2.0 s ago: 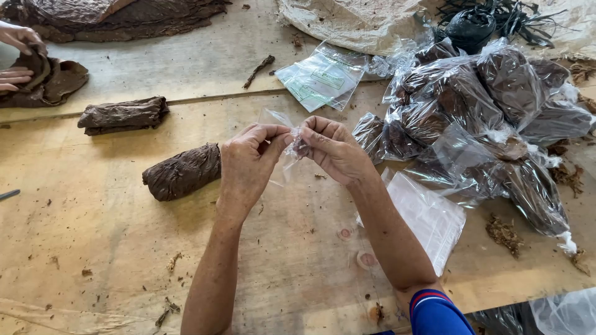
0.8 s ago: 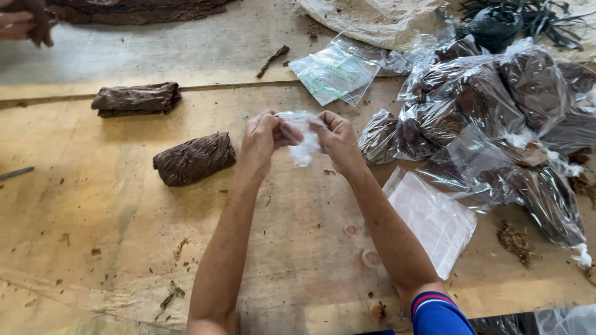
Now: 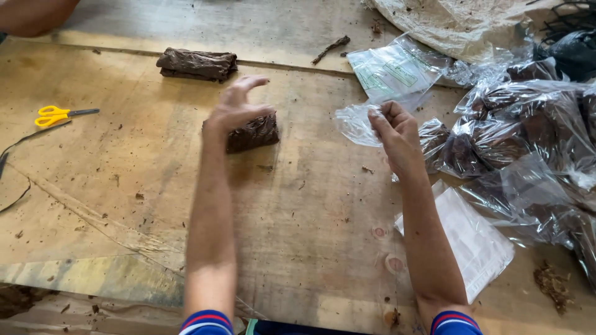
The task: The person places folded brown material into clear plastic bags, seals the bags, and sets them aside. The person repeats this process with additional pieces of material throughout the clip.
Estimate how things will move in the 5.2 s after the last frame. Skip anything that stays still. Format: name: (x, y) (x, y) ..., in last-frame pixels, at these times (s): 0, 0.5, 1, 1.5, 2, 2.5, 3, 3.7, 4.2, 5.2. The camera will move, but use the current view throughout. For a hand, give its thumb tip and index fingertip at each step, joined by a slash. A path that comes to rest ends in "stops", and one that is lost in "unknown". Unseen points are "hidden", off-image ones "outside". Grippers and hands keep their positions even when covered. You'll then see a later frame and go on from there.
folded brown leaf bundle: (246, 133) (251, 137) (343, 146) (348, 150) (329, 130) (339, 129) (344, 130) (368, 104) (338, 111) (343, 124)
clear plastic bag: (361, 124) (365, 131) (367, 114) (369, 122) (336, 90) (342, 98) (349, 98) (374, 85) (346, 108) (346, 117)
left hand: (277, 112)/(270, 82) (252, 149)/(246, 133) (335, 161)/(331, 135) (338, 164)/(346, 136) (332, 129)/(322, 108) (339, 123)/(329, 111) (313, 104)/(308, 102) (352, 129)/(352, 128) (318, 124)/(307, 125) (321, 154)/(325, 134)
right hand: (371, 111)/(374, 117) (368, 113)/(372, 119) (368, 109)/(372, 112) (347, 128)/(345, 120) (355, 122)/(358, 105) (326, 133)/(334, 131) (334, 125)/(342, 124) (361, 105)/(366, 104) (322, 156)/(331, 153) (332, 141)/(336, 142)

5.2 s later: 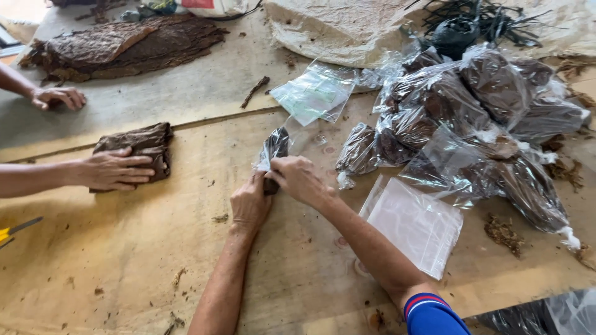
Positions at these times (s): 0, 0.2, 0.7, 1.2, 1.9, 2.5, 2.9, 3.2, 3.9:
folded brown leaf bundle: (274, 156) (270, 153) (265, 158) (253, 157) (243, 143) (234, 146) (232, 150) (238, 145) (279, 152)
clear plastic bag: (276, 149) (270, 151) (266, 155) (251, 158) (240, 148) (233, 152) (233, 157) (236, 158) (274, 158)
left hand: (267, 188)/(264, 170) (263, 190)/(259, 185) (264, 181)/(259, 185) (253, 163)/(251, 171) (247, 161)/(248, 166) (235, 165)/(242, 163) (236, 155)/(245, 152) (231, 154)/(232, 149) (267, 177)/(250, 154)
right hand: (268, 175)/(273, 174) (262, 184)/(268, 184) (247, 209)/(251, 204) (238, 221)/(242, 215) (253, 181)/(254, 176) (251, 198)/(256, 193) (255, 213)/(261, 207) (241, 240)/(252, 228) (302, 132)/(306, 119)

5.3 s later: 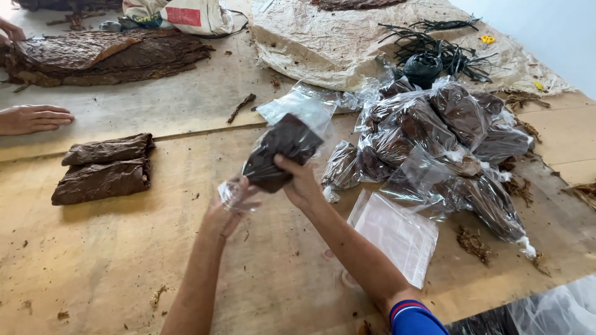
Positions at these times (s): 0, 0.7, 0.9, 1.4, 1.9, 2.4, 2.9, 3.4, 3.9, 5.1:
folded brown leaf bundle: (282, 154) (256, 196) (249, 276) (298, 297) (289, 211) (255, 173) (247, 200) (252, 206) (255, 212) (270, 191)
clear plastic bag: (275, 160) (256, 184) (249, 260) (295, 279) (294, 195) (260, 147) (263, 182) (275, 181) (277, 180) (274, 172)
left hand: (247, 175)/(251, 177) (261, 165)/(264, 134) (249, 199)/(247, 187) (285, 239)/(282, 230) (278, 216)/(207, 116) (243, 139)/(245, 136) (256, 165)/(246, 173) (262, 166)/(253, 171) (277, 181)/(278, 162) (271, 167)/(207, 101)
right hand: (268, 153)/(273, 133) (285, 275)/(250, 268) (342, 294)/(307, 285) (352, 251)/(258, 223) (309, 187)/(310, 177) (304, 121)/(312, 112) (303, 188)/(313, 183) (330, 197)/(321, 133) (306, 193)/(305, 159) (283, 143)/(262, 148)

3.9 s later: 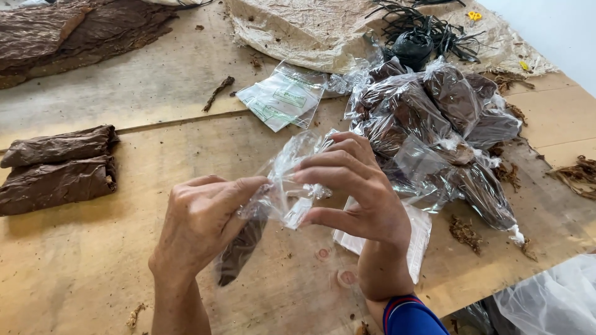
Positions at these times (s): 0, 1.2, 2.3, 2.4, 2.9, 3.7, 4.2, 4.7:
folded brown leaf bundle: (240, 247) (257, 209) (257, 174) (255, 175) (260, 188) (265, 223) (254, 288) (236, 291)
clear plastic bag: (265, 203) (259, 186) (266, 141) (264, 141) (271, 154) (274, 212) (289, 258) (236, 269)
left hand: (265, 201)/(265, 178) (257, 188)/(168, 106) (269, 194)/(234, 147) (264, 191)/(235, 155) (261, 209)/(235, 154) (289, 219)/(268, 212) (289, 226)/(303, 214) (227, 190)/(216, 177)
right hand: (302, 220)/(299, 179) (270, 152)/(244, 157) (274, 135)/(266, 128) (274, 137)/(266, 129) (299, 127)/(256, 118) (277, 205)/(238, 163) (277, 249)/(227, 209) (224, 259)/(236, 269)

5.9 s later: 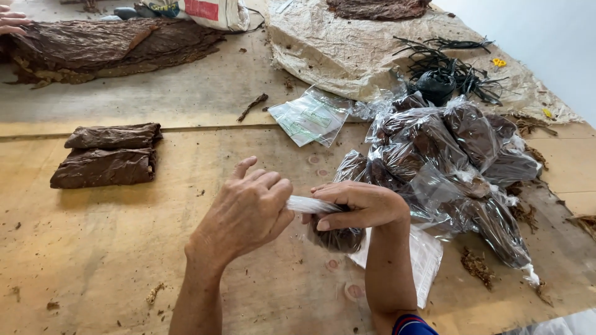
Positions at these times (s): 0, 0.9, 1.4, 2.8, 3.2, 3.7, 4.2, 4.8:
folded brown leaf bundle: (337, 233) (308, 160) (338, 275) (288, 187) (299, 187) (288, 198) (288, 201) (294, 208)
clear plastic bag: (331, 225) (313, 163) (338, 266) (290, 172) (304, 176) (289, 192) (287, 198) (294, 207)
left hand: (296, 207)/(282, 206) (329, 203)/(333, 220) (318, 199)/(322, 208) (282, 160)/(285, 160) (298, 166)/(299, 163) (294, 160)/(290, 160) (254, 148)/(252, 148) (246, 155)/(220, 126)
right hand: (320, 229)/(304, 223) (332, 161)/(333, 153) (336, 218)/(334, 214) (296, 162)/(295, 157) (309, 172)/(308, 175) (303, 156)/(297, 155) (274, 207)/(272, 167) (288, 168)/(300, 139)

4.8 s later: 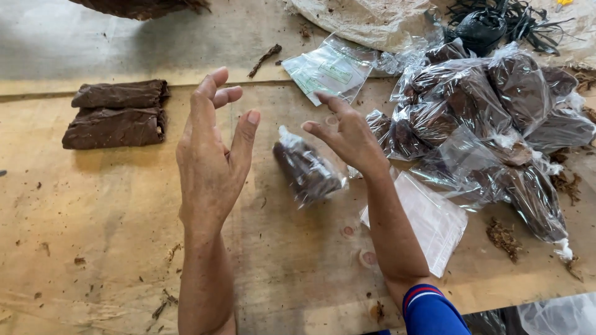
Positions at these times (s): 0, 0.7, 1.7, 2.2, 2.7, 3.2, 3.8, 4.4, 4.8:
folded brown leaf bundle: (308, 171) (308, 150) hidden hidden (466, 36) stops
clear plastic bag: (308, 169) (306, 149) hidden hidden (464, 36) stops
clear plastic bag: hidden hidden (415, 213) (417, 216) (392, 171) (295, 171) (294, 174) (302, 176) (292, 192)
left hand: (252, 111)/(221, 74) (260, 139)/(249, 111) (267, 148)/(262, 146) (310, 166)/(303, 156) (354, 171)/(329, 85) (278, 115)/(271, 112) (302, 127)/(297, 113) (300, 112)/(298, 119) (302, 113)/(303, 122)
right hand: (303, 126)/(317, 92) (323, 165)/(316, 154) (434, 246)/(428, 200) (448, 214)/(445, 208) (405, 146)/(399, 140) (357, 100)/(337, 94) (316, 126)/(323, 121) (312, 128)/(314, 126) (298, 135)/(305, 141)

